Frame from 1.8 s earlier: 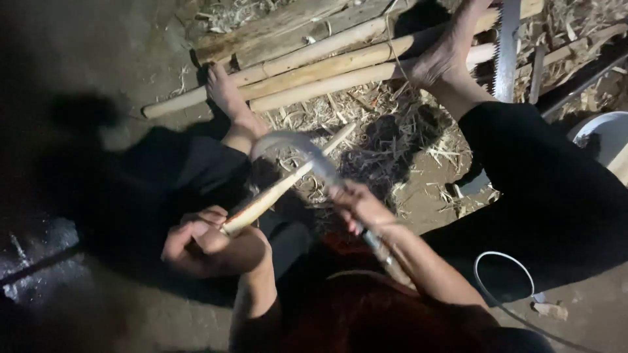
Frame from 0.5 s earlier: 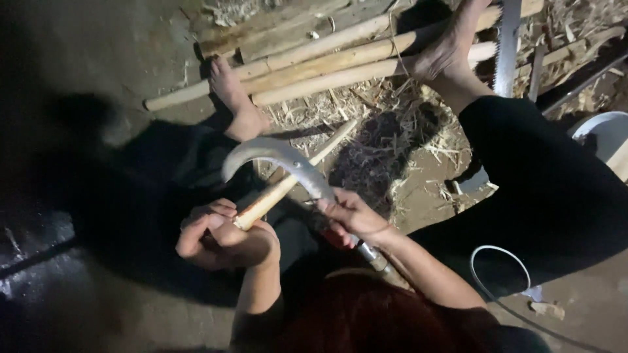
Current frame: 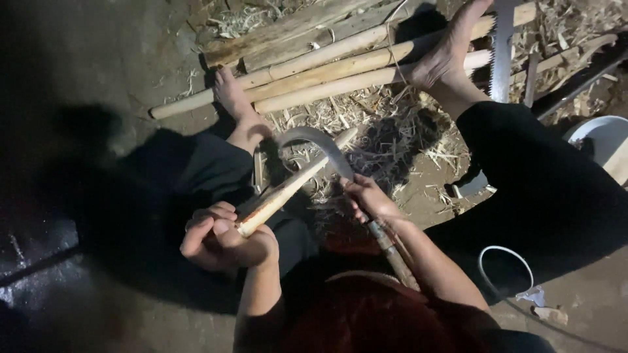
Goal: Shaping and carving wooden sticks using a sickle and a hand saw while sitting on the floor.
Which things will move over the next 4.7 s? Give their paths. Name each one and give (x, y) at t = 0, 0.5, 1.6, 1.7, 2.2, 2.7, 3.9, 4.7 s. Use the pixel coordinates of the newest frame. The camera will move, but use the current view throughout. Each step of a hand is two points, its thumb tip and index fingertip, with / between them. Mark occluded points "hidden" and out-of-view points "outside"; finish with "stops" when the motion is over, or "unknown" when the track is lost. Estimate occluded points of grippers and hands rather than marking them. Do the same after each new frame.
curved sickle with wooden handle: (339, 162) (328, 170) (344, 167) (340, 169) (338, 169) (342, 164) (324, 180) (323, 181)
left hand: (218, 220)/(212, 224) (221, 226)/(214, 225) (227, 230)/(221, 231) (223, 233)/(218, 233) (219, 225)/(214, 227) (214, 222)/(208, 225) (213, 229)/(208, 232) (216, 229)/(213, 232)
right hand: (346, 182)/(342, 184) (339, 192)/(339, 200) (350, 185)/(349, 188) (348, 188)/(349, 188) (347, 189)/(345, 194) (350, 184)/(351, 190) (332, 197)/(335, 207) (330, 197)/(336, 208)

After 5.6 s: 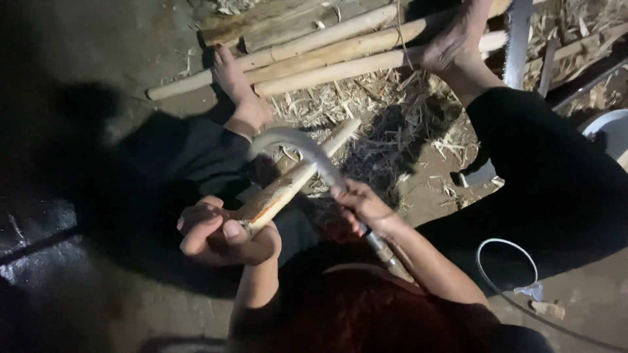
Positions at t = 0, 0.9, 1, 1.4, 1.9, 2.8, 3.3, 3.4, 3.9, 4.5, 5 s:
curved sickle with wooden handle: (328, 170) (315, 187) (328, 172) (308, 194) (324, 165) (311, 172) (321, 162) (300, 185) (325, 167) (330, 155) (348, 143)
short tapered pale wooden stick: (295, 178) (294, 181) (295, 181) (299, 173) (292, 179) (295, 175) (292, 176) (296, 169) (304, 183) (313, 184) (329, 176)
left hand: (227, 228)/(215, 218) (229, 230)/(213, 220) (231, 230)/(216, 222) (230, 229)/(216, 220) (237, 222)/(224, 212) (232, 220)/(225, 209) (233, 224)/(221, 204) (226, 225)/(212, 206) (277, 235)/(258, 219) (318, 240)/(300, 228) (341, 219)/(358, 213)
right hand: (336, 188)/(340, 199) (325, 205)/(333, 220) (336, 193)/(340, 202) (318, 216)/(327, 231) (333, 183)/(331, 192) (325, 190)/(331, 202) (333, 179)/(335, 191) (311, 199)/(320, 218) (327, 200)/(326, 159) (330, 192)/(325, 189) (344, 181)/(342, 177)

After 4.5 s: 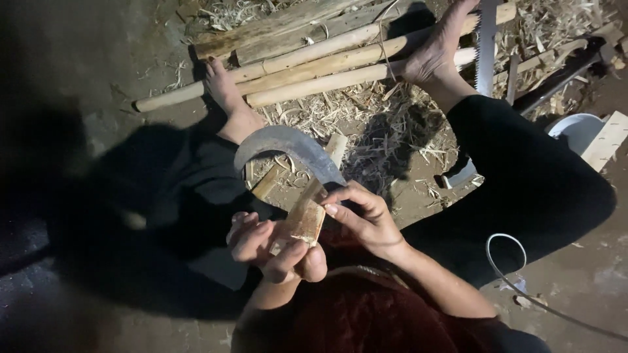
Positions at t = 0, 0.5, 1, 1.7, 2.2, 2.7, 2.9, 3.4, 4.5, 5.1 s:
curved sickle with wooden handle: (327, 172) (343, 159) (407, 127) (381, 164) (314, 198) (313, 208) (316, 198) (307, 221) (312, 198) (307, 204)
short tapered pale wooden stick: (312, 199) (327, 191) (367, 166) (323, 174) (304, 183) (302, 186) (302, 188) (297, 189) stops
left hand: (319, 254)/(303, 242) (343, 232)/(359, 225) (439, 212)/(453, 198) (313, 196)/(305, 194) (267, 217)/(259, 218) (267, 232)/(251, 226) (264, 239)/(252, 231) (256, 248)/(243, 232) (242, 228)/(242, 220) (257, 246)/(245, 231)
right hand: (328, 207)/(323, 204) (341, 196)/(338, 192) (400, 167)/(398, 159) (375, 199)/(379, 187) (335, 227)/(336, 223) (331, 229)/(339, 232) (328, 230)/(336, 218) (318, 236)/(332, 242) (326, 209)/(329, 215) (318, 223)/(328, 227)

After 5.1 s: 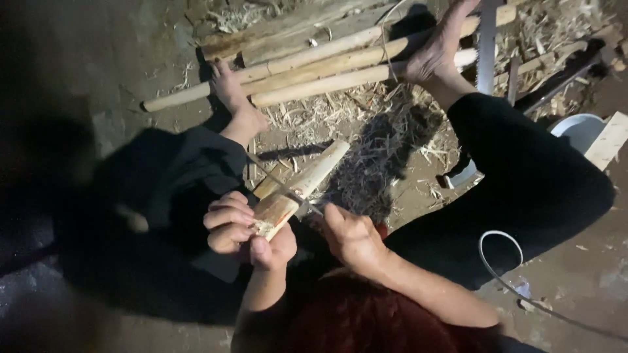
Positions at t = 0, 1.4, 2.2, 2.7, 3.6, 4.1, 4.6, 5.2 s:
curved sickle with wooden handle: (310, 205) (303, 222) (303, 198) (301, 238) (305, 216) (315, 202) (311, 203) (308, 241)
short tapered pale wooden stick: (297, 189) (299, 182) (301, 181) (307, 186) (306, 182) (305, 184) (301, 188) (313, 189)
left hand: (261, 247)/(248, 232) (242, 237)/(237, 225) (239, 227)/(230, 220) (253, 243)/(243, 234) (251, 234)/(241, 222) (251, 237)/(239, 226) (247, 230)/(236, 222) (258, 249)/(244, 233)
right hand: (321, 224)/(331, 228) (324, 239)/(331, 240) (323, 224)/(322, 209) (323, 247)/(320, 238) (325, 238)/(331, 229) (328, 224)/(329, 213) (325, 239)/(326, 212) (334, 250)/(329, 238)

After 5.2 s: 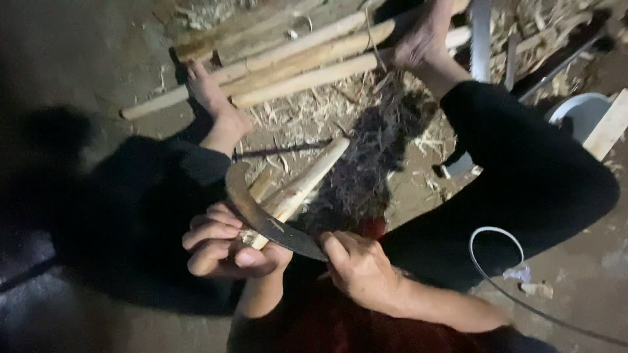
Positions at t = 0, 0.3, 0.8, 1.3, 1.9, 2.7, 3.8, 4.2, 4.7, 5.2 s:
curved sickle with wooden handle: (299, 243) (308, 199) (313, 195) (327, 200) (315, 190) (313, 186) (316, 173) (323, 167) (342, 167) (278, 218)
short tapered pale wooden stick: (294, 194) (290, 192) (296, 191) (307, 197) (302, 188) (300, 187) (296, 177) (290, 174) (265, 178) (268, 176)
left hand: (240, 261)/(226, 245) (231, 248)/(221, 235) (241, 232)/(234, 220) (248, 257)/(240, 238) (256, 248)/(244, 234) (246, 247)/(237, 235) (226, 221)/(217, 206) (209, 207)/(194, 190) (155, 215)/(179, 218) (155, 215)/(179, 220)
right hand: (326, 250)/(321, 239) (327, 207)/(332, 236) (329, 217)/(328, 203) (329, 217)/(336, 224) (329, 210)/(325, 199) (328, 217)/(328, 193) (333, 195)/(328, 178) (334, 185)/(331, 174) (342, 179)/(349, 203) (304, 235)/(306, 243)

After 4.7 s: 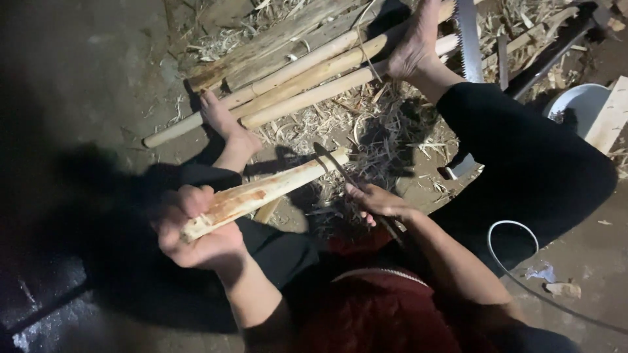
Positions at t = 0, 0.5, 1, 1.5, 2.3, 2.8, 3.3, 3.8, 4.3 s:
curved sickle with wooden handle: (346, 176) (284, 228) (296, 199) (286, 218) (303, 195) (289, 214) (335, 171) (276, 231) (291, 200)
short tapered pale wooden stick: (267, 190) (268, 188) (268, 190) (265, 191) (260, 190) stops
left hand: (169, 227)/(191, 230) (168, 227)/(190, 231) (168, 230)/(191, 224) (156, 243)/(194, 236) (146, 226)/(175, 222) (138, 223)/(170, 219) (144, 223)/(166, 212) (151, 219)/(179, 216) (161, 224)/(181, 223)
right hand: (347, 188)/(356, 211) (309, 243)/(312, 251) (310, 210)/(317, 223) (307, 236)/(313, 244) (314, 207)/(320, 221) (308, 221)/(310, 224) (342, 181)/(346, 188) (303, 245)/(306, 250) (308, 210)/(315, 222)

